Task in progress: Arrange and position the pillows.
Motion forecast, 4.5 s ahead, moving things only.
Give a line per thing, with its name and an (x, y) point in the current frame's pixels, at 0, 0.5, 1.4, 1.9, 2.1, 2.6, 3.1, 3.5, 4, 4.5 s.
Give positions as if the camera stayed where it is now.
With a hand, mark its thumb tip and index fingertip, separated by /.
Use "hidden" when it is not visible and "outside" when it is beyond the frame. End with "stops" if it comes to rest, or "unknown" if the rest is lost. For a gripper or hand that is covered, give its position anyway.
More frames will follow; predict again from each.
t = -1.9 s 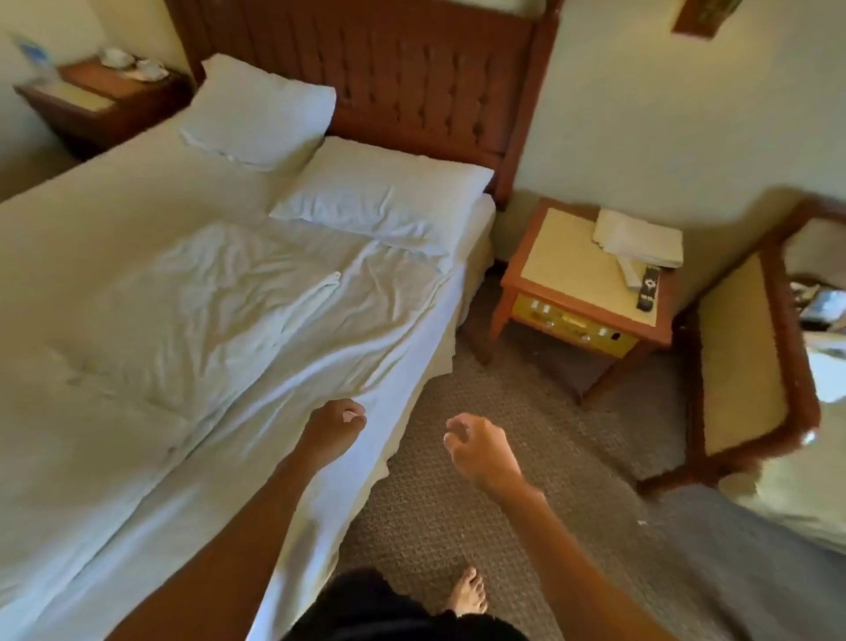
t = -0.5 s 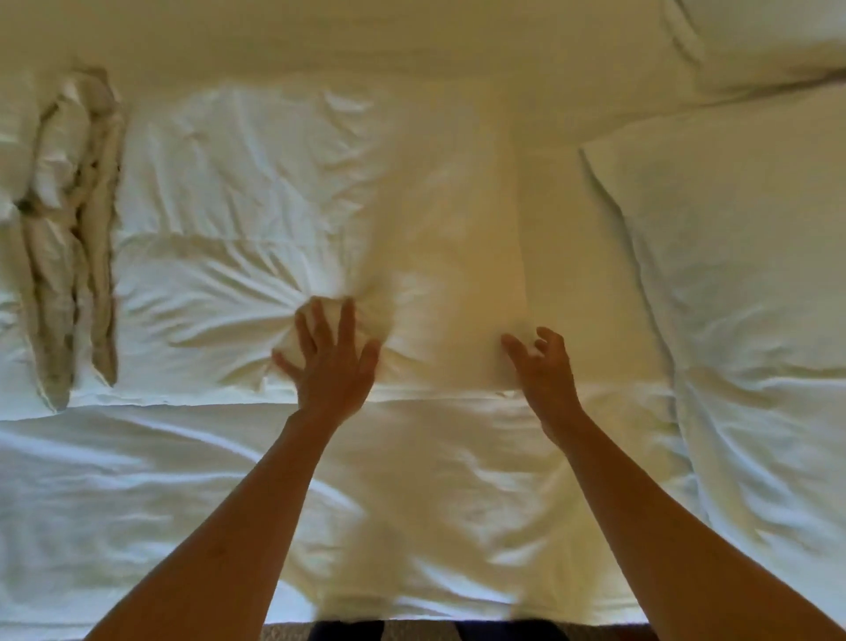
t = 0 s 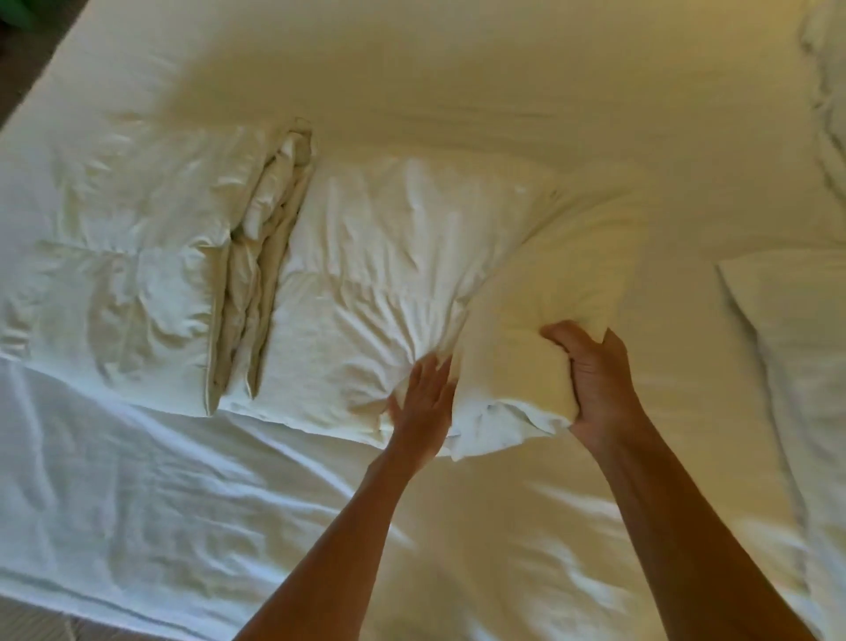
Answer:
folded white duvet: (337, 291) (209, 224) (221, 259) (252, 279) (251, 279) (240, 279) (213, 253) (216, 267) (212, 267) (195, 281)
left hand: (454, 387)/(437, 350) (97, 337)/(59, 307) outside (28, 339)/(43, 346) (33, 349)/(44, 355) outside (67, 253)/(33, 248) (67, 248)/(41, 257) (58, 242)/(30, 252) (149, 148)/(136, 122)
right hand: (542, 333)/(538, 324) outside outside/(21, 129) (64, 158)/(72, 151) (69, 155)/(79, 149) (56, 117)/(69, 103) (155, 147)/(161, 100) (194, 152)/(225, 127) (198, 150)/(223, 125) (248, 143)/(281, 132)

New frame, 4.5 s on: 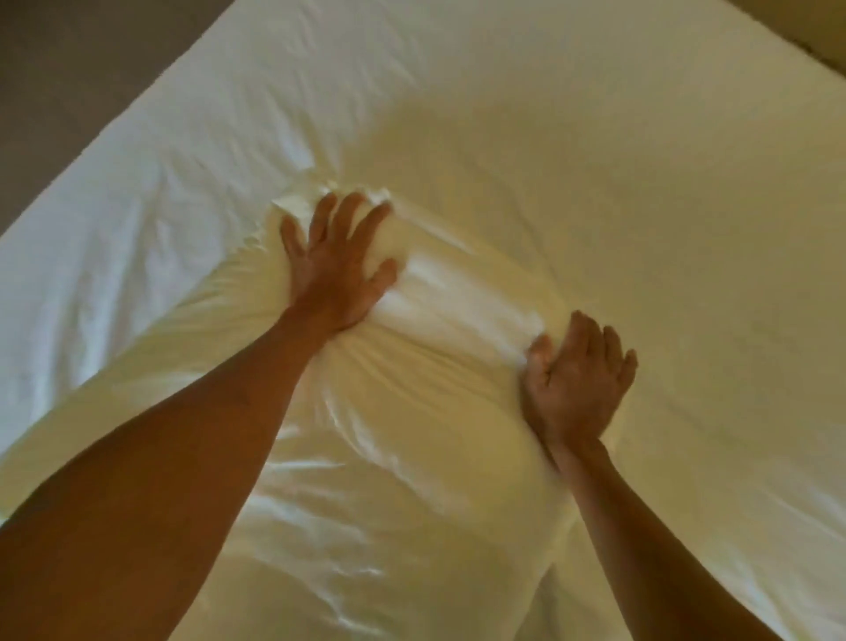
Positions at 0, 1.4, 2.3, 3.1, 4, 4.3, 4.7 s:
folded white duvet: (370, 443) (375, 413) (354, 431) (360, 438) stops
left hand: (391, 264)/(382, 211) (366, 225)/(359, 224) (398, 227)/(367, 244) (378, 267)/(377, 236) (327, 314)/(313, 254) (312, 392)/(329, 328) (314, 374)/(333, 324)
right hand: (546, 340)/(582, 323) (551, 326)/(557, 335) (533, 309)/(529, 341) (525, 335)/(557, 317) (493, 404)/(558, 391) (406, 465)/(456, 425) (457, 458)/(490, 418)

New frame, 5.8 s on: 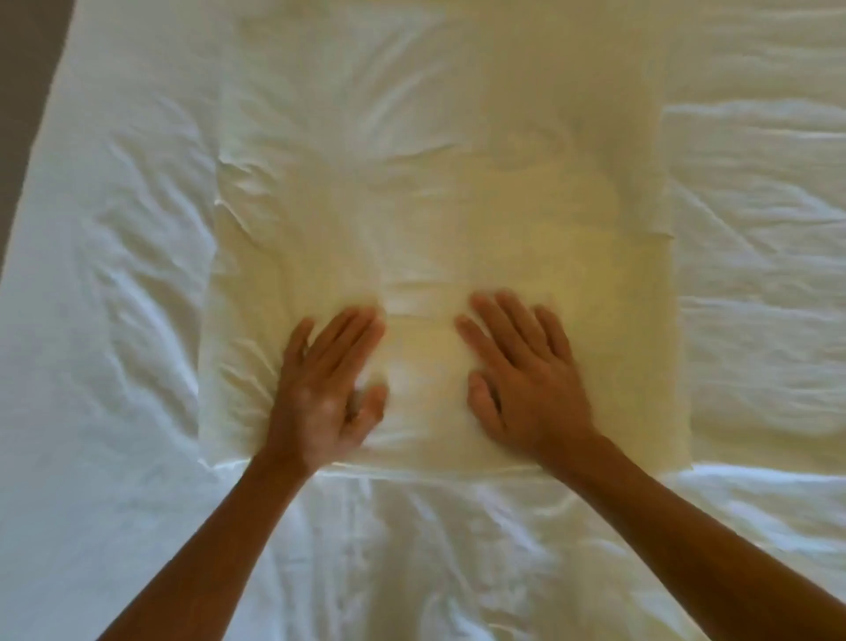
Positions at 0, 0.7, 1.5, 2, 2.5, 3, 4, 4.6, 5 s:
folded white duvet: (443, 238) (436, 256) (416, 279) (434, 252) (449, 258) (448, 269) (424, 269) (412, 248) (440, 300)
left hand: (380, 374)/(383, 324) (291, 400)/(316, 407) (181, 416)/(160, 426) (291, 479)/(291, 436) (312, 447)/(327, 427) (392, 427)/(419, 410) (406, 99)/(367, 73) (408, 89)/(372, 106) (338, 142)/(336, 84)
right hand: (476, 369)/(463, 320) (524, 434)/(501, 422) (453, 427)/(430, 425) (479, 481)/(484, 449) (620, 464)/(623, 445) (590, 430)/(590, 431) (473, 81)/(509, 52) (428, 83)/(470, 78) (479, 114)/(508, 70)

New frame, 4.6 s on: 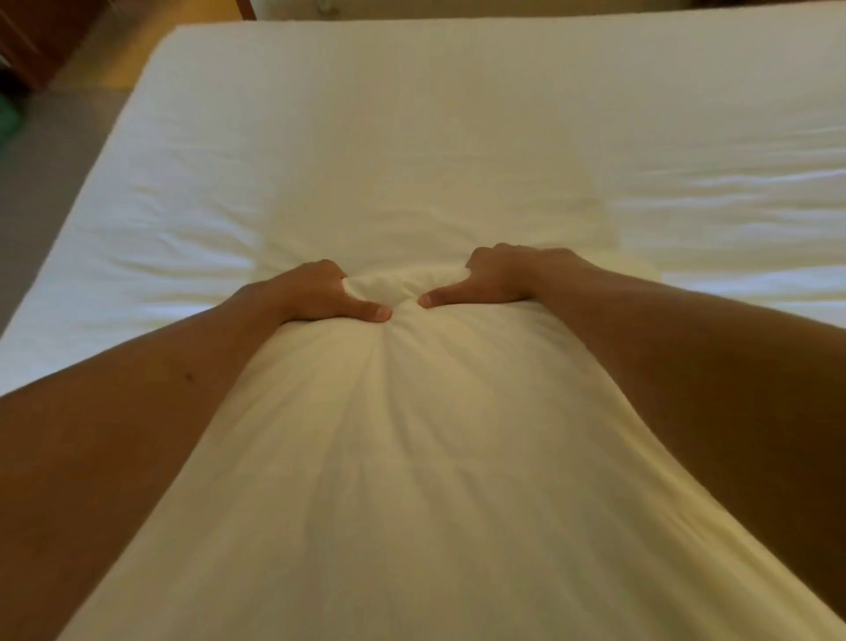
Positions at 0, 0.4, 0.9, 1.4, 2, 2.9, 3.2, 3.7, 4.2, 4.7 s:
folded white duvet: (416, 469) outside hidden hidden hidden hidden hidden hidden hidden hidden
left hand: (396, 314)/(359, 312) (255, 595)/(280, 413) unknown
right hand: (420, 300)/(468, 271) outside/(537, 388) unknown

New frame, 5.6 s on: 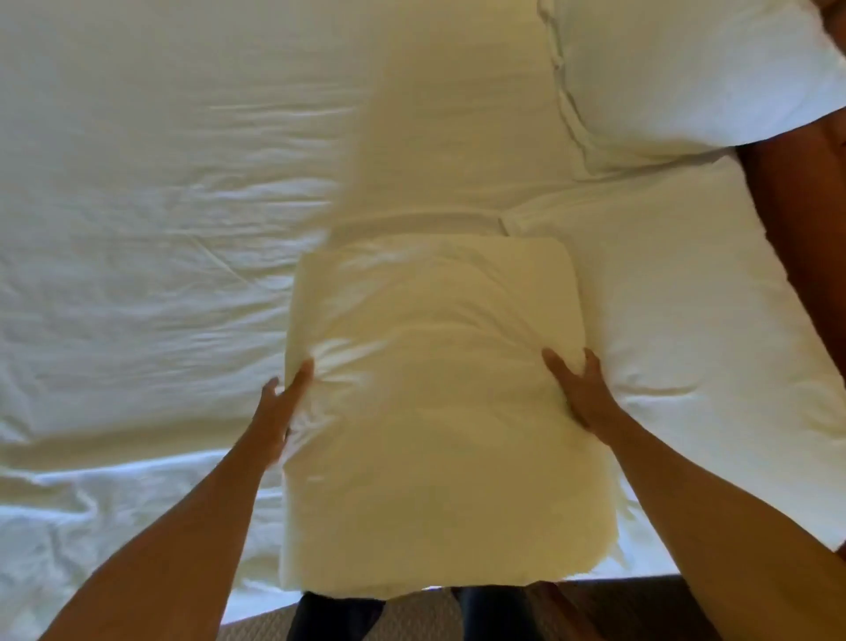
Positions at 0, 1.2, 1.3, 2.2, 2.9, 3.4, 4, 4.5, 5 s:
folded white duvet: (443, 410) (454, 404) (454, 404) (454, 404) (454, 404) (454, 404) (454, 404) (448, 392) (446, 395)
white pillow: (701, 344) (701, 344) (701, 344) (713, 395) (410, 328) (208, 421) (158, 370) stops
left hand: (319, 365)/(301, 380) (521, 410)/(501, 367) (593, 435)/(585, 397) (731, 347)/(716, 355) (222, 329)/(254, 346) outside (195, 434)/(176, 414) (411, 307)/(391, 263) (404, 312)/(376, 304)
right hand: (540, 350)/(580, 348) (632, 442)/(642, 422) (655, 436)/(659, 408) outside (571, 368)/(561, 373) (160, 412)/(175, 426) (334, 408)/(347, 378) (459, 297)/(469, 270) (467, 316)/(470, 291)

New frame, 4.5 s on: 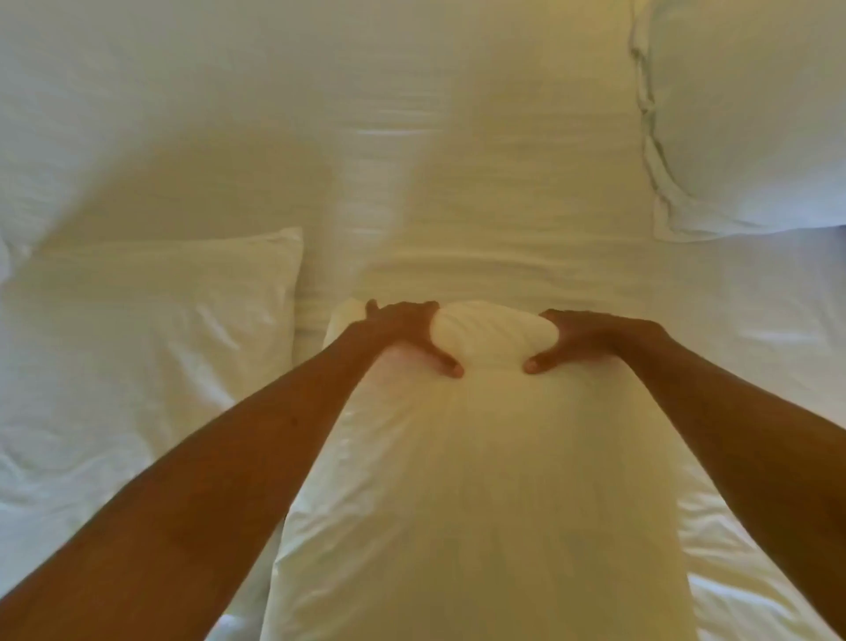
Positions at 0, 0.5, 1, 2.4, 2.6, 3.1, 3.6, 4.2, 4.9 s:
folded white duvet: (489, 482) (488, 490) outside outside outside outside outside outside outside
left hand: (458, 373)/(437, 311) (452, 381)/(415, 361) (439, 619)/(405, 487) outside outside outside outside (722, 421)/(702, 431) (719, 446)/(670, 440)
right hand: (519, 371)/(528, 331) (530, 398)/(529, 359) outside/(567, 515) outside outside unknown

